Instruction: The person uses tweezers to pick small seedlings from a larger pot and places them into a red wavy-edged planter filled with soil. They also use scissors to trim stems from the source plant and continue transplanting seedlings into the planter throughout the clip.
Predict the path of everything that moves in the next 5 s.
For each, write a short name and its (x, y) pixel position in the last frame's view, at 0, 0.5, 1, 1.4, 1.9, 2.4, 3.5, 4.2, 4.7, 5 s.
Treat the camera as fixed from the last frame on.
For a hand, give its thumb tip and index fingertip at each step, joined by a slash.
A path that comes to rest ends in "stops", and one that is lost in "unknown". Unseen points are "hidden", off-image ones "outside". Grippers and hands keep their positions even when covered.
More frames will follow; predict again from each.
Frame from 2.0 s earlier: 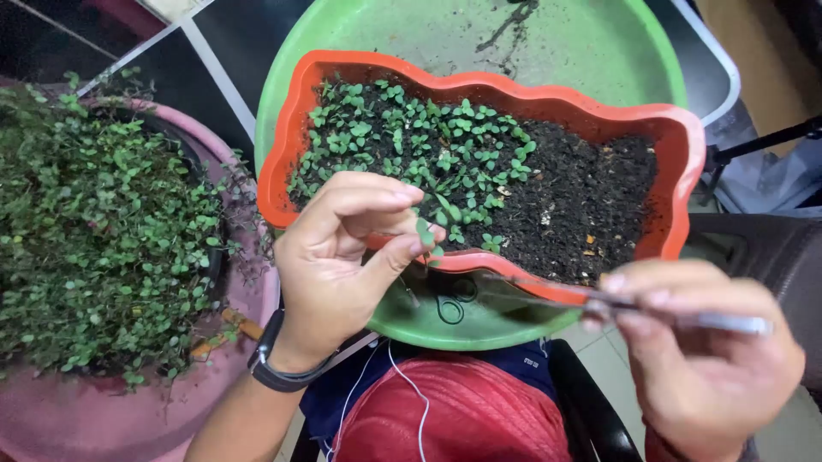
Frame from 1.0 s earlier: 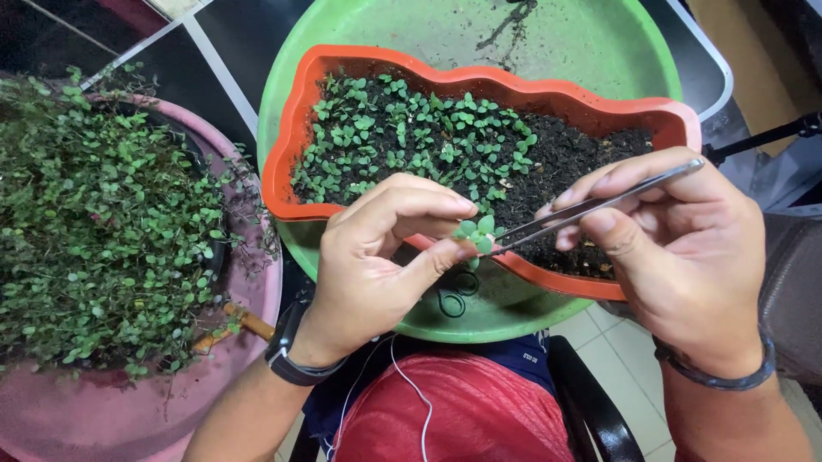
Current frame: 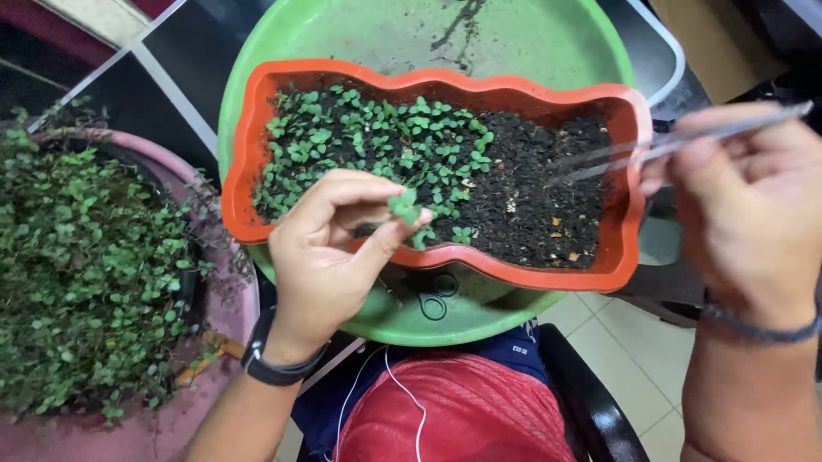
metal tweezers: (678, 144) (547, 186) (533, 182) (537, 182) (552, 184) (561, 188) (580, 187) (570, 198) stops
leafy plant cutting: (407, 209) (432, 215) (435, 218) (433, 224) (481, 197) (513, 261) (495, 189) (514, 213) (511, 207) (505, 195)
left hand: (420, 222)/(397, 194) (437, 224)/(421, 198) (437, 225)/(424, 203) (440, 244)/(429, 208) (447, 254)/(431, 236) (440, 244)/(434, 242) (445, 243)/(436, 246) (442, 237)/(433, 246) (448, 246)/(439, 252) (451, 247)/(442, 253)
right hand: (685, 145)/(685, 125) (555, 184)/(543, 176) (532, 182)/(520, 180) (541, 184)/(529, 178) (569, 178)/(555, 172) (575, 185)/(562, 176) (595, 187)/(591, 171) (587, 200)/(583, 184) (586, 202)/(579, 187) (584, 202)/(577, 191)

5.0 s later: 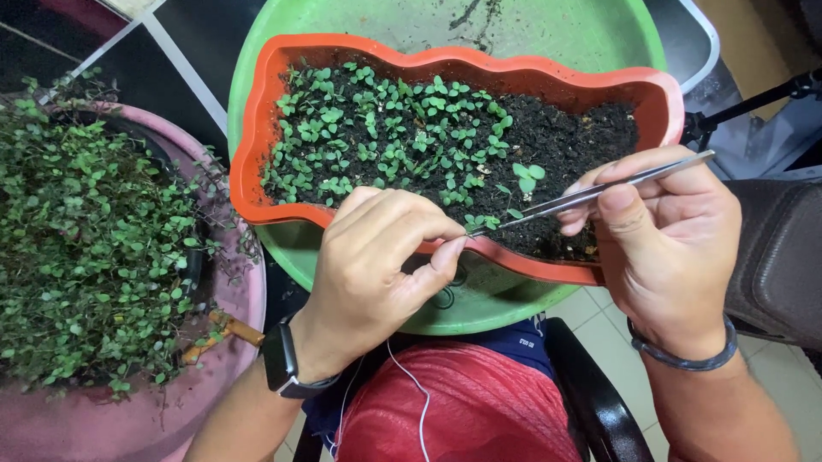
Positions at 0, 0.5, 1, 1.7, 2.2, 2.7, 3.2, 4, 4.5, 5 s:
metal tweezers: (596, 194) (674, 141) (591, 159) (571, 163) (558, 169) (551, 180) (540, 165) (524, 171) (560, 165) (575, 172)
leafy plant cutting: (524, 182) (566, 133) (500, 155) (496, 156) (494, 159) (497, 160) (493, 166) (496, 175) stops
left hand: (465, 236)/(455, 242) (437, 237)/(430, 223) (440, 266)/(440, 246) (434, 265)/(439, 253) (435, 270)/(435, 256) (435, 269)/(435, 257) (434, 271)/(434, 259) stops
right hand: (610, 193)/(601, 181) (661, 128)/(669, 132) (573, 163)/(578, 158) (555, 175)/(557, 162) (544, 183)/(548, 166) (572, 194)/(558, 188) (587, 157)/(597, 187) (574, 165)/(582, 194) (633, 168)/(631, 183) (632, 184)/(625, 177)

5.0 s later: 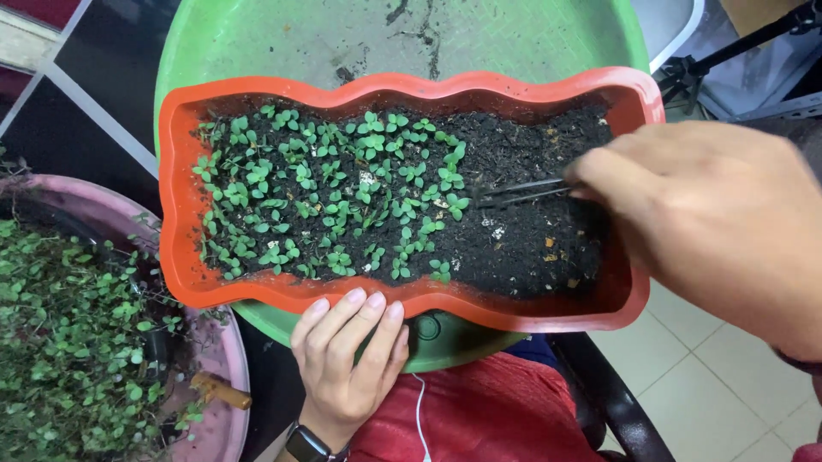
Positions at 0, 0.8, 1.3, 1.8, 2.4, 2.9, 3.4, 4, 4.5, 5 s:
metal tweezers: (546, 189) (572, 184) (568, 195) (555, 205) (529, 207) (517, 216) (539, 202) (703, 80) (708, 66) (630, 93)
left hand: (404, 329)/(400, 311) (399, 318)/(401, 313) (401, 327)/(401, 311) (407, 326)/(403, 310) (405, 323)/(404, 306) (404, 323)/(405, 306) (405, 324)/(403, 306) (406, 329)/(399, 305) (408, 329)/(397, 306) (349, 367)/(352, 359)
right hand: (612, 198)/(603, 192) (612, 181)/(610, 171) (610, 202)/(605, 188) (600, 207)/(589, 205) (587, 204)/(554, 202) (579, 210)/(546, 205) (601, 188)/(567, 189) (697, 81)/(731, 43) (698, 59)/(706, 47) unknown

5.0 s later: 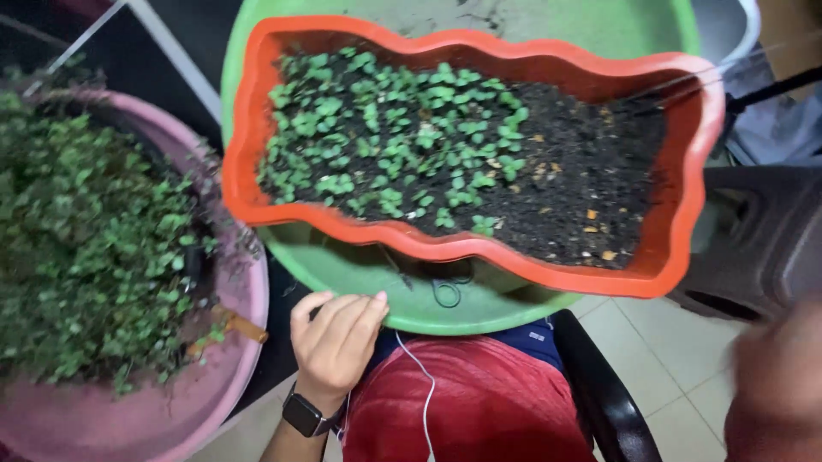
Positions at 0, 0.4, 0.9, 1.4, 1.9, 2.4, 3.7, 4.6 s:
black-handled scissors: (442, 282) (442, 282) (458, 276) (459, 272) (427, 282) (418, 283) (413, 289) (412, 288)
left hand: (382, 308)/(385, 302) (323, 347)/(323, 333) (93, 394)/(74, 383) (150, 257)/(134, 244) (62, 229)/(68, 221) (257, 300)/(214, 267) (179, 292)/(169, 286) (120, 329)/(37, 291)

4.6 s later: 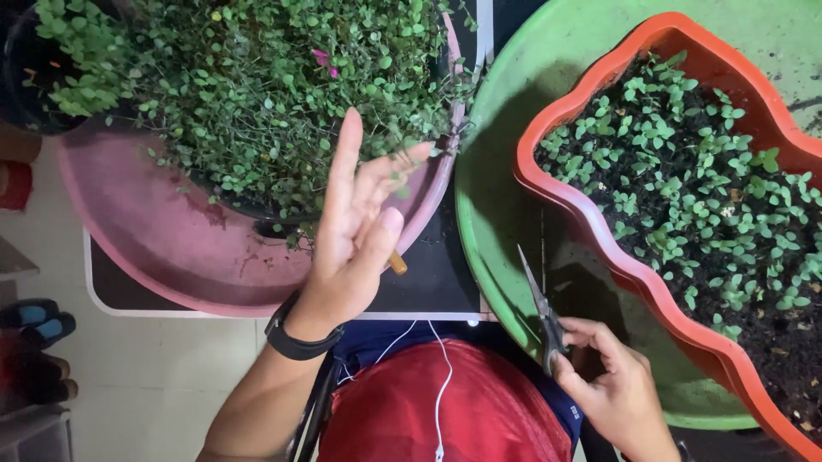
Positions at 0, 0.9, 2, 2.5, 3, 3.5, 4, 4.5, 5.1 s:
black-handled scissors: (546, 316) (528, 311) (529, 260) (526, 278) (508, 269) (468, 299) (432, 328) (432, 327) (417, 306)
thin plant sprig with small leaves: hidden hidden hidden (422, 210) (388, 230) (376, 239) (369, 250) (360, 251) (359, 251)
left hand: (392, 204)/(349, 118) (316, 172)/(330, 165) (439, 264)/(431, 218) (402, 209)/(411, 180) (378, 239)/(371, 209) (376, 245)/(376, 211) (373, 262)/(361, 258) (358, 253)/(357, 249) (356, 257)/(357, 253)
right hand: (556, 360)/(561, 326) (539, 351)/(545, 319) (520, 308)/(522, 275) (522, 322)/(525, 288) (506, 319)/(505, 284) (463, 358)/(446, 322) (444, 383)/(424, 360) (443, 378)/(437, 365) (426, 353)/(428, 345)

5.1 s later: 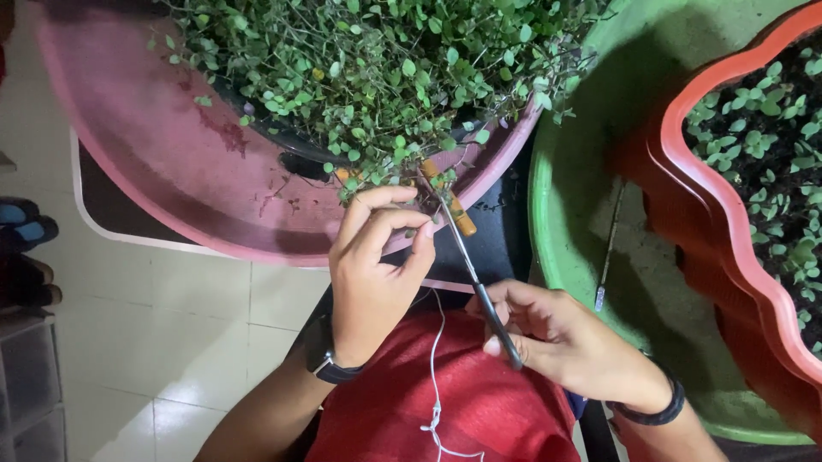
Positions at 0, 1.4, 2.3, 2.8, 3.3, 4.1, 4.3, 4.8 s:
black-handled scissors: (479, 289) (613, 304) (663, 360) stops
thin plant sprig with small leaves: (429, 218) (436, 254) outside outside outside outside outside outside
left hand: (424, 225)/(426, 220) (430, 252)/(439, 250) outside outside outside outside outside outside
right hand: (483, 343)/(485, 334) (616, 361)/(639, 322) outside outside outside outside outside outside

